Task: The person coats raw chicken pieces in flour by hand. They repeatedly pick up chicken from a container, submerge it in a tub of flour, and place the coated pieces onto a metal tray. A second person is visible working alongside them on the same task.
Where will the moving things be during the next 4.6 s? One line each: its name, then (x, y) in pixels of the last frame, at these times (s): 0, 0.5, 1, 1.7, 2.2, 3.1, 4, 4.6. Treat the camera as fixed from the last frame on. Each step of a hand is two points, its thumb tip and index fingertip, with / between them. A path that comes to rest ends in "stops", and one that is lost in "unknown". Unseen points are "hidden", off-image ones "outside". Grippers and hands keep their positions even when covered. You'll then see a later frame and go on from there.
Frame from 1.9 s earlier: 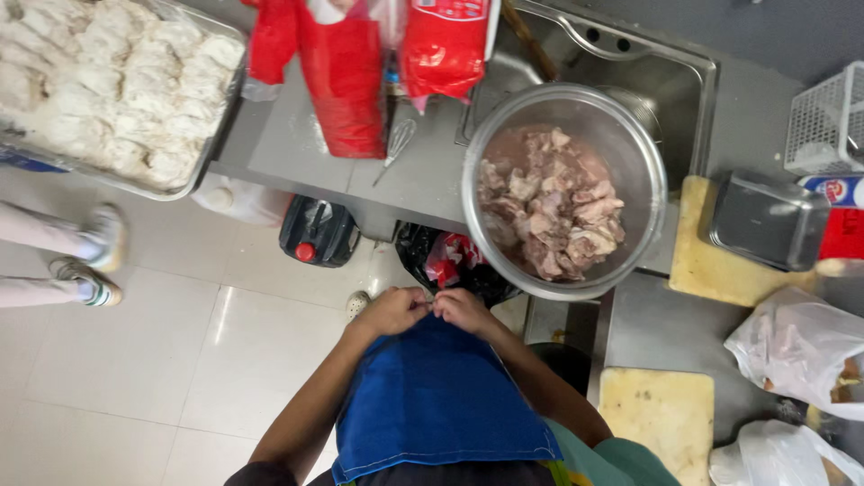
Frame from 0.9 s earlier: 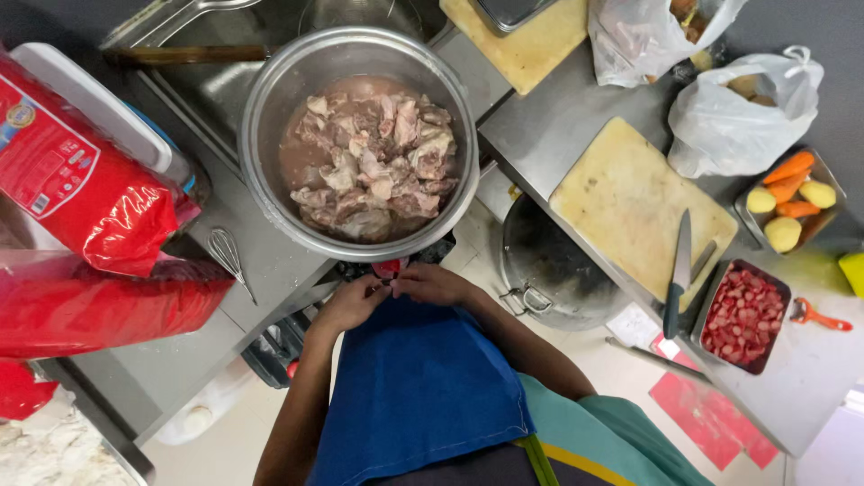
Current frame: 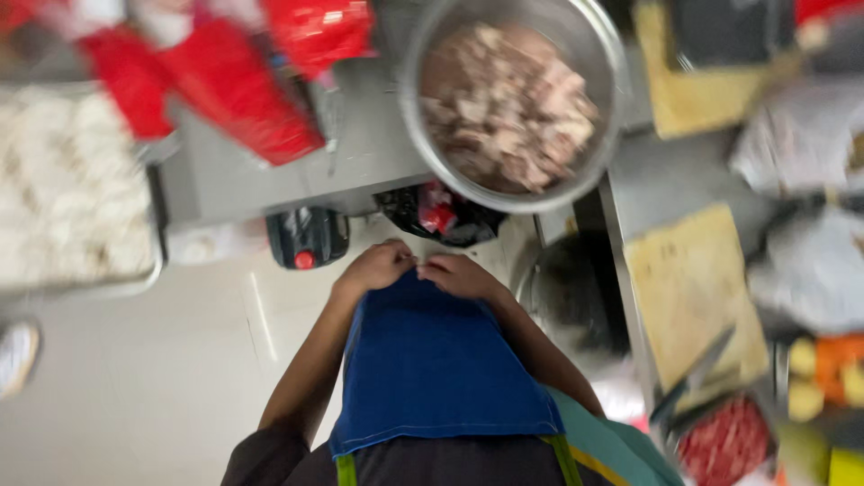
metal tray of floured chicken: (67, 189) (67, 189) (67, 189) (67, 189) (67, 189) (67, 189) (67, 189) (71, 143)
left hand: (413, 261)/(409, 257) (355, 333)/(350, 328) (318, 363)/(312, 355) (173, 435)/(182, 423) (13, 399)/(27, 393) outside outside outside
right hand: (421, 272)/(425, 279) (389, 293)/(400, 296) (301, 365)/(314, 360) (183, 382)/(194, 376) (41, 274)/(56, 273) outside (196, 162)/(212, 165) (225, 184)/(231, 181)

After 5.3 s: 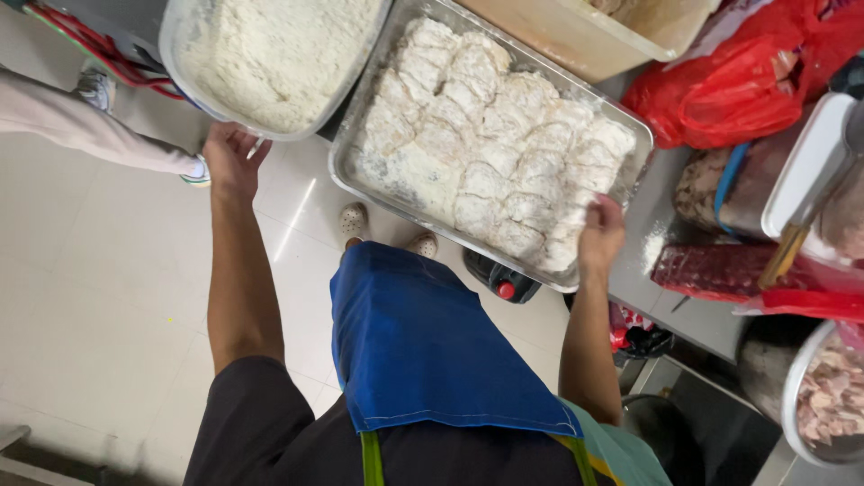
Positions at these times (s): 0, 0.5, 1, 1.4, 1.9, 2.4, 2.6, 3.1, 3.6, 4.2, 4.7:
clear plastic tub of flour: (277, 40) (319, 10) (335, 15) (329, 11) (323, 11) (320, 6) (310, 16) (353, 91) (563, 320) (596, 327) (603, 364)
metal tray of floured chicken: (489, 146) (508, 135) (508, 135) (508, 135) (508, 135) (508, 135) (508, 135) (508, 135) (508, 135) (508, 135) (479, 139)
left hand: (225, 122)/(240, 120) (261, 100)/(248, 89) (251, 90)/(238, 87) (245, 86)/(231, 82) (241, 86)/(228, 78) (239, 91)/(224, 89) (234, 109)/(217, 93) (227, 178)/(218, 153) (498, 260)/(518, 249) (645, 259)/(632, 251) (348, 81)/(340, 77)
right hand: (593, 208)/(596, 195) outside outside outside outside outside outside (486, 10)/(488, 34) (632, 438)/(637, 411) (583, 436)/(591, 413) (565, 448)/(576, 426)

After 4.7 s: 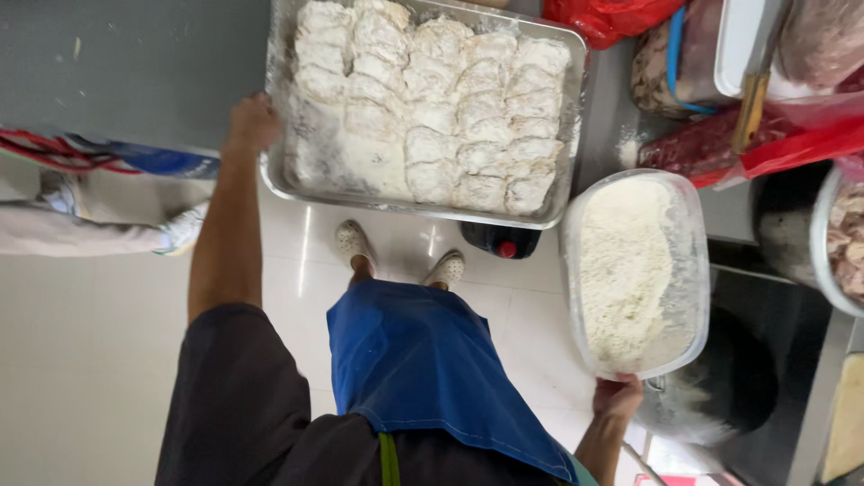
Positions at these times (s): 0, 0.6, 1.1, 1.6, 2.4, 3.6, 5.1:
clear plastic tub of flour: (636, 274) (589, 247) (544, 161) (534, 141) (499, 131) (455, 93) (480, 96)
metal tray of floured chicken: (424, 111) (384, 127) (291, 130) (295, 110) (240, 90) (219, 105) (219, 105)
left hand: (272, 106)/(265, 106) (252, 127)/(262, 118) (243, 153)/(265, 143) (300, 203)/(300, 189) (261, 188)/(264, 182) (346, 112)/(343, 104) (373, 113)/(366, 109)
right hand: (624, 369)/(629, 345) (580, 344)/(587, 322) (548, 270)/(546, 258) (535, 249)/(537, 237) (603, 157)/(599, 147) (554, 57)/(572, 48) (481, 66)/(482, 52)

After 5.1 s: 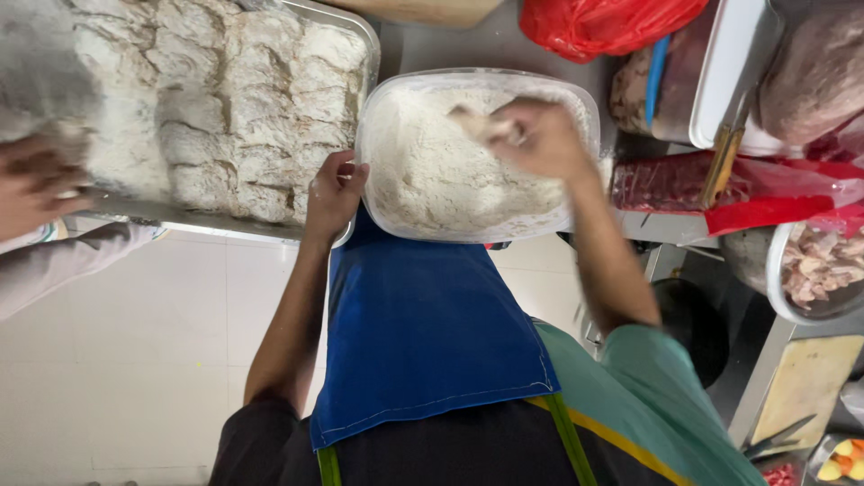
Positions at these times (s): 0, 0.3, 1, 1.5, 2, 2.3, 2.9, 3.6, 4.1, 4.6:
clear plastic tub of flour: (478, 155) (472, 151) (471, 145) (481, 145) (462, 148) (464, 152) (467, 154) (470, 155) (469, 156) (476, 151)
raw chicken piece: (479, 126) (418, 159) (404, 166) (436, 170) (422, 151) (415, 154) (436, 156) (435, 157) (454, 165) (446, 153)
left hand: (363, 166)/(354, 154) (358, 166)/(344, 151) (359, 161)/(349, 145) (378, 176)/(365, 146) (361, 165)/(337, 141) (362, 165)/(342, 141) (367, 166)/(346, 144) (386, 161)/(380, 137) (407, 168)/(412, 153) (395, 168)/(397, 153)
right hand: (484, 140)/(486, 124) (516, 143)/(532, 125) (391, 198)/(395, 153) (427, 173)/(430, 153) (451, 153)/(450, 142) (404, 172)/(412, 130) (422, 173)/(431, 156) (466, 155)/(467, 146) (470, 149)/(464, 143) (434, 165)/(441, 147)

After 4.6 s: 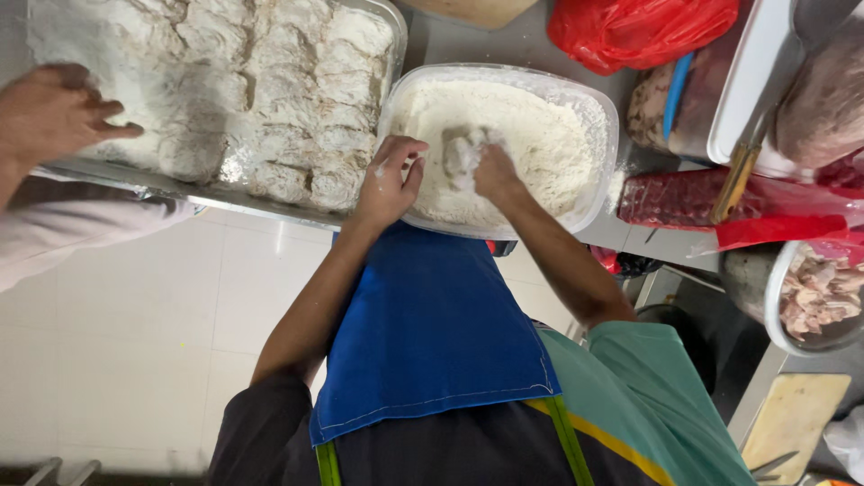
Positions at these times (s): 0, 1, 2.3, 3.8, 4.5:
raw chicken piece: (464, 153) (502, 148) (483, 146) (460, 159) (476, 131)
left hand: (419, 160)/(422, 146) (474, 164)/(460, 149) (398, 145)/(390, 112) (393, 144)/(382, 110) (393, 142)/(382, 108)
right hand: (451, 164)/(459, 147) (507, 130)/(495, 128) (468, 151)/(472, 133) (494, 163)/(487, 154) (478, 142)/(484, 125)

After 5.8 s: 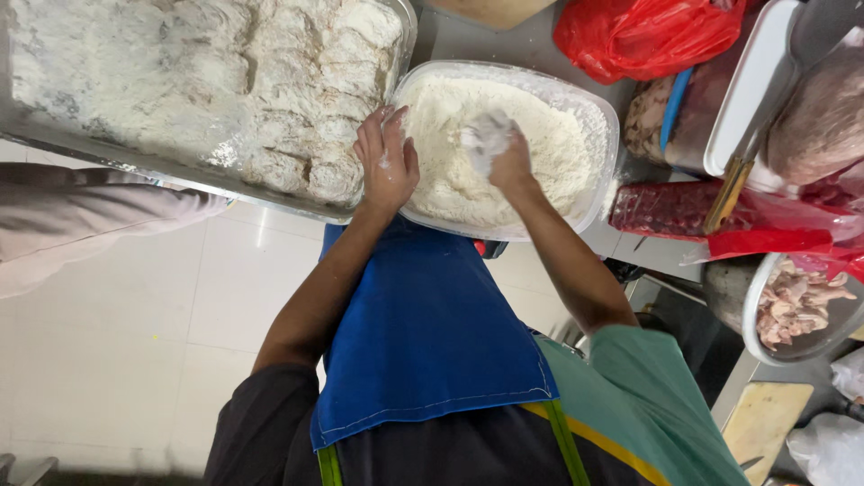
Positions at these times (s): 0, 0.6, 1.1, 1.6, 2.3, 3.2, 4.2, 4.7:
clear plastic tub of flour: (502, 150) (503, 154) (504, 150) (507, 154) (505, 155) (524, 153) (530, 145) (523, 139)
raw chicken piece: (486, 140) (450, 149) (525, 145) (511, 134) (518, 154) (511, 105) (478, 64) hidden
left hand: (407, 146)/(403, 108) (408, 144)/(404, 108) (414, 144)/(410, 107) (413, 142)/(408, 106) (413, 144)/(408, 107) (415, 171)/(416, 155) (413, 149)/(410, 137) (421, 141)/(410, 120)
right hand: (473, 149)/(471, 130) (441, 144)/(442, 125) (507, 137)/(511, 121) (500, 137)/(503, 123) (519, 148)/(515, 120) (489, 114)/(482, 88) (443, 62)/(438, 47) unknown

